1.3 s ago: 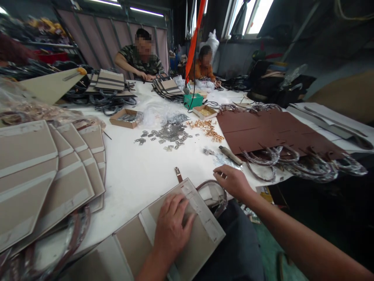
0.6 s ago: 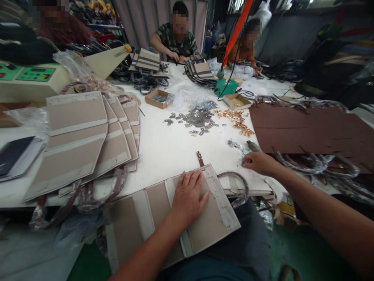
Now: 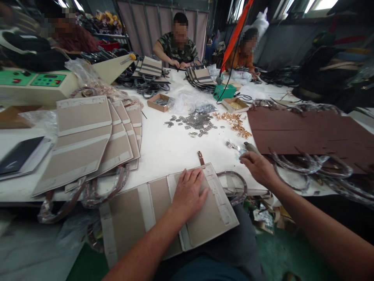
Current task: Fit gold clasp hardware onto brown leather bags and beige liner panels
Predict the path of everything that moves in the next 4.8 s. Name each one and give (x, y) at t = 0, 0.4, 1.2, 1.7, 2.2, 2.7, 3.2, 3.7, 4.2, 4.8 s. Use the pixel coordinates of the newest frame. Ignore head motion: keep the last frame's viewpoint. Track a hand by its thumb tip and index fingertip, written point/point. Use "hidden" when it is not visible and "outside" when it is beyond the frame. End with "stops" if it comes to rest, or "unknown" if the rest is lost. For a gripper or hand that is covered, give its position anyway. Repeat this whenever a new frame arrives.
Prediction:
brown leather bag panel with beige lining and gold clasp: (168, 215) (174, 214) (170, 210) (168, 215) (168, 214) (167, 213) (174, 206) (176, 202) (176, 199) (173, 215)
thin silver backing plate: (241, 159) (209, 167) (210, 171) (210, 166) (205, 171) (205, 169) (205, 168) (209, 167) stops
square perforated metal washer: hidden hidden hidden hidden hidden hidden hidden hidden (236, 141) (221, 180)
left hand: (207, 188)/(205, 173) (209, 188)/(206, 172) (209, 187)/(206, 171) (210, 189)/(204, 171) (209, 189)/(204, 170) (208, 188)/(203, 170) (201, 167)/(194, 170) (202, 165)/(197, 168) (202, 164)/(197, 167) (204, 166)/(199, 168)
right hand: (239, 160)/(238, 161) (212, 169)/(208, 166) (213, 174)/(206, 172) (215, 168)/(211, 163) (207, 171)/(204, 172) (208, 171)/(207, 170) (208, 169)/(207, 169) (235, 145)/(233, 143) (235, 141)/(236, 141) (222, 181)/(218, 179)

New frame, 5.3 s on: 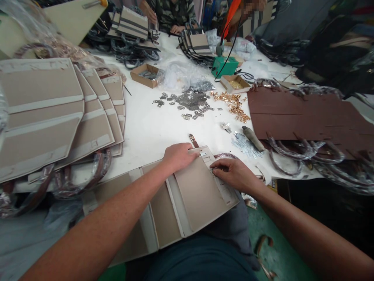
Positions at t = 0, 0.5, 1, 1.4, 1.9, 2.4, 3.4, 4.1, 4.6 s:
gray hand tool with wrapped handle: (253, 138) (253, 138) (249, 129) (227, 138) (209, 137) (211, 137) (204, 142) (217, 145) (226, 164)
left hand: (198, 153)/(191, 154) (198, 153)/(191, 155) (196, 153)/(190, 155) (197, 153)/(191, 155) (197, 153)/(191, 155) (198, 153)/(191, 155) (195, 153)/(190, 156) (218, 222)/(220, 186) (207, 228)/(213, 195)
right hand: (215, 170)/(210, 170) (222, 159)/(219, 152) (244, 131)/(247, 128) (239, 114)/(238, 125) (201, 121)/(208, 137) (201, 124)/(209, 139) (197, 127)/(206, 141) (208, 130)/(213, 145) (222, 145)/(225, 159)

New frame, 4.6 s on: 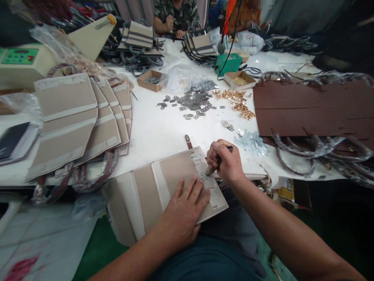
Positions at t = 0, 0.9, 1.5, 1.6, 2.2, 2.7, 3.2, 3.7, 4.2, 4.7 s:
brown leather bag panel with beige lining and gold clasp: (159, 194) (159, 194) (157, 197) (157, 197) (155, 200) (156, 200) (157, 202) (113, 251) hidden hidden
gray hand tool with wrapped handle: (218, 161) (215, 168) (215, 168) (215, 167) (211, 174) (190, 180) (224, 195) (300, 230) hidden hidden
left hand: (203, 224)/(210, 193) (202, 227)/(210, 194) (204, 224)/(208, 189) (204, 224)/(208, 189) (202, 226)/(208, 190) (201, 226)/(208, 192) (201, 227)/(207, 194) (174, 240)/(185, 204) unknown
right hand: (213, 142)/(218, 156) (209, 159)/(214, 172) (226, 145)/(228, 158) (228, 145)/(229, 158) (195, 163)/(204, 178) (175, 177)/(188, 188) unknown

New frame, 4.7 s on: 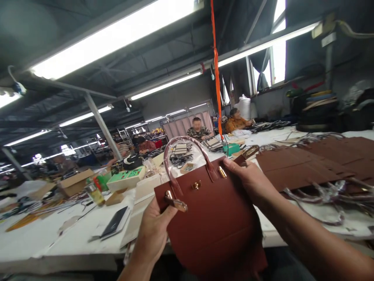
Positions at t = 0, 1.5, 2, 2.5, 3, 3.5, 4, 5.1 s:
brown leather bag panel with beige lining and gold clasp: (213, 226) (227, 206) (279, 252) (280, 243) (282, 240) (280, 241) (279, 241) (274, 249)
gray hand tool with wrapped handle: hidden hidden hidden (222, 189) (215, 216) (209, 218) (208, 211) (250, 222)
left hand: (178, 200)/(173, 183) (190, 224)/(204, 214) (217, 239)/(223, 243) (218, 230)/(222, 237) (218, 231)/(221, 238) (217, 232)/(220, 238) (217, 234)/(220, 239) (209, 230)/(201, 217)

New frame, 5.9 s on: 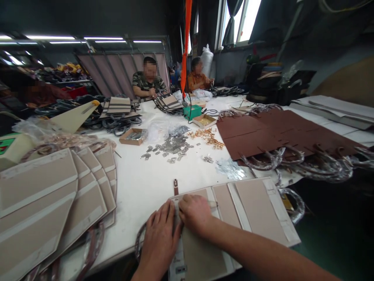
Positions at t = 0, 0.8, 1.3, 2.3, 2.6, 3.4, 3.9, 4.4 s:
brown leather bag panel with beige lining and gold clasp: (231, 222) (231, 222) (231, 222) (231, 222) (231, 222) (239, 234) (238, 229) (240, 232)
gray hand tool with wrapped handle: (210, 205) hidden hidden hidden hidden (182, 193) (169, 197) (157, 202)
thin silver backing plate: hidden hidden (212, 152) (176, 205) (177, 206) stops
left hand: (178, 221)/(175, 204) (175, 223)/(173, 204) (175, 223)/(173, 204) (179, 228)/(172, 207) (176, 223)/(172, 206) (176, 205)/(169, 212) stops
right hand: (181, 210)/(181, 209) (211, 155)/(207, 153) (213, 153)/(212, 155) (180, 209)/(182, 211) (181, 208)/(181, 207) (176, 172)/(188, 182) (163, 180)/(175, 193) (142, 194)/(157, 203)

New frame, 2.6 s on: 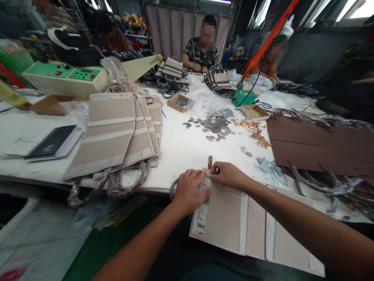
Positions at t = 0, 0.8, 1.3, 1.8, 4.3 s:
brown leather bag panel with beige lining and gold clasp: (257, 222) (262, 224) (261, 218) (262, 221) outside
gray hand tool with wrapped handle: hidden (240, 163) (222, 161) (209, 160) hidden
left hand: (208, 187)/(207, 172) (210, 173)/(204, 176) (210, 173)/(203, 176) (208, 171)/(203, 177) (182, 140)/(180, 137)
right hand: (214, 177)/(214, 177) (243, 141)/(247, 156) (223, 144)/(227, 160) (198, 148)/(208, 162) (304, 148)/(292, 156)

